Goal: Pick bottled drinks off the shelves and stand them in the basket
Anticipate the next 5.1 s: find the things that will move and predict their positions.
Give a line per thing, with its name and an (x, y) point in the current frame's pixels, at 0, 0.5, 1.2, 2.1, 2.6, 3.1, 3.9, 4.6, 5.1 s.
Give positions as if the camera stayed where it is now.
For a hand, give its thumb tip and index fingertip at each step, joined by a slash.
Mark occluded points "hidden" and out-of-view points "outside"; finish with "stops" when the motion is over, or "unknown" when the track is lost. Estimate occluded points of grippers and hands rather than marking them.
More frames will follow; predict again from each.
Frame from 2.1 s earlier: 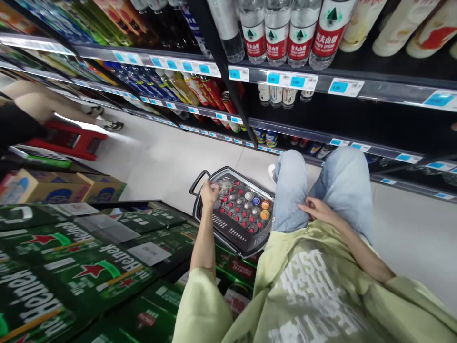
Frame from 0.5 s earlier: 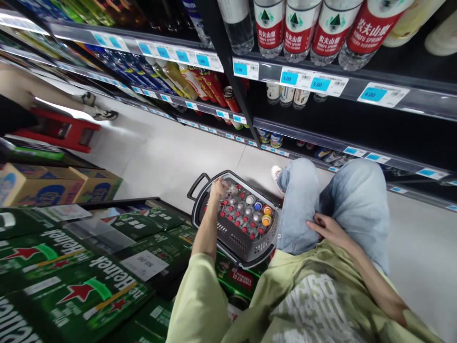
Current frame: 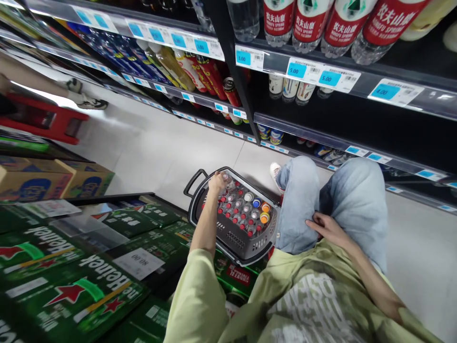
clear bottle with white and red branch-pattern label: hidden hidden hidden hidden hidden (329, 131) (335, 214) (327, 212) (333, 201)
left hand: (228, 180)/(226, 177) (228, 174)/(227, 166) (317, 202)/(322, 206) (313, 201)/(318, 204) (319, 202)/(319, 206) unknown
right hand: (306, 221)/(318, 226) (304, 219)/(316, 223) (312, 216)/(315, 216) unknown

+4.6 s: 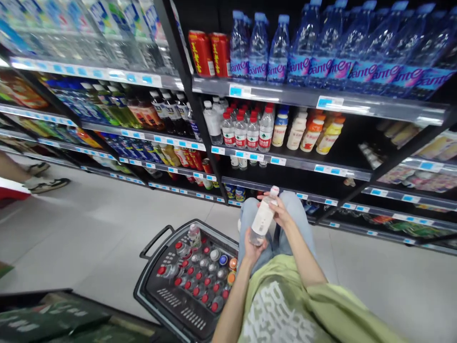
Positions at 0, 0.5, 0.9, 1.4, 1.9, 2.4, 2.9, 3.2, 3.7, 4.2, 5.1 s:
clear bottle with white and red branch-pattern label: (264, 218) (269, 215) (272, 219) (272, 217) (272, 219) (270, 219) (269, 218) (268, 218) (271, 219) (242, 255) (184, 268)
left hand: (251, 226)/(265, 235) (266, 230)/(263, 224) (257, 226)/(271, 232) (268, 232)/(261, 223) (264, 234)/(262, 227) (260, 232)/(264, 226) (258, 231)/(263, 229) (255, 230)/(262, 228) (270, 238)/(261, 226) (241, 231)/(240, 221) (180, 259)/(179, 259)
right hand: (268, 204)/(266, 195) (272, 195)/(275, 194) (277, 194)/(275, 198) (278, 195)/(278, 198) (277, 197)/(277, 199) (276, 197)/(276, 200) (274, 197)/(274, 200) (273, 199)/(273, 200) (275, 197)/(275, 200) (232, 236)/(233, 231) (248, 258)/(246, 253)

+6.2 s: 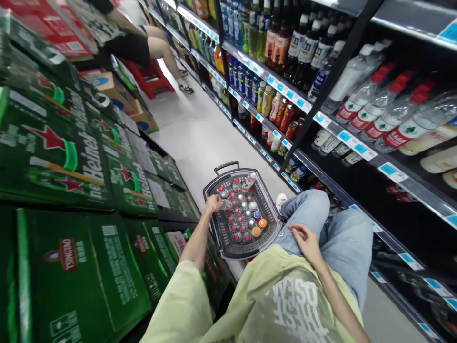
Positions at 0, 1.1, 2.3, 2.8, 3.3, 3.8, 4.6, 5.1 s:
clear bottle with white and red branch-pattern label: (224, 205) (252, 191) (256, 194) (259, 194) (262, 200) (261, 205) hidden hidden
left hand: (221, 204)/(221, 203) (252, 191)/(252, 189) (259, 193)/(260, 192) (259, 196)/(261, 193) (263, 203)/(263, 201) (260, 211)/(260, 207) (263, 212)/(266, 204) (272, 224)/(276, 224)
right hand: (293, 230)/(291, 228) (293, 227)/(288, 227) (299, 222)/(293, 222) stops

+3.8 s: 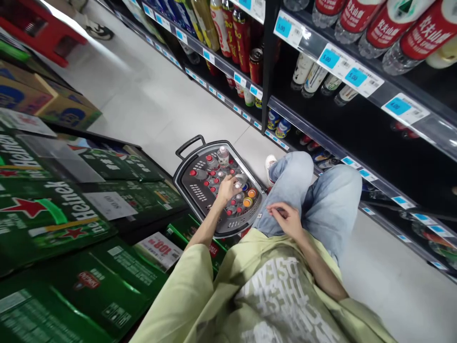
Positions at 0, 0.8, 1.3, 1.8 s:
left hand: (239, 188)/(238, 184) (243, 188)/(245, 179) (255, 198)/(260, 197) (244, 192)/(240, 191)

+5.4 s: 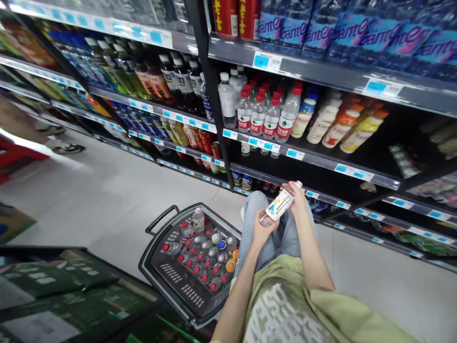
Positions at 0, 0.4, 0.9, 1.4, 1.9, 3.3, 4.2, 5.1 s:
clear bottle with white, blue and yellow label: (280, 205) (278, 220) (277, 214) (281, 220) (284, 218) (225, 225) (218, 236) (220, 235)
right hand: (289, 181)/(291, 183) (285, 192)/(284, 194) (278, 189)/(279, 191) (292, 190)/(286, 192) (289, 190)/(288, 194) (235, 229)/(233, 215) (255, 212)/(252, 213) (254, 212)/(253, 212)

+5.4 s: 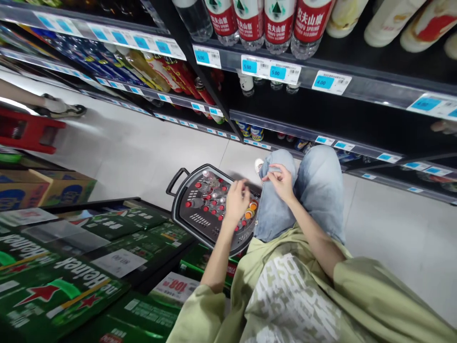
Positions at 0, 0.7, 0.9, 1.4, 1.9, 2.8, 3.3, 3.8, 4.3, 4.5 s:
clear bottle with white label and black figure: hidden hidden hidden hidden (250, 88) (309, 193) (299, 213) (305, 207) (303, 207) (301, 208)
left hand: (247, 190)/(250, 182) (290, 182)/(281, 166) (286, 175)/(282, 156) (288, 173)/(281, 153) (287, 170)/(277, 152) (294, 207)/(291, 187) (301, 218)/(306, 211) (304, 209)/(309, 199) (311, 222)/(305, 194) (302, 212)/(303, 193)
right hand: (267, 173)/(268, 167) (264, 152)/(267, 141) (270, 126)/(278, 109) unknown

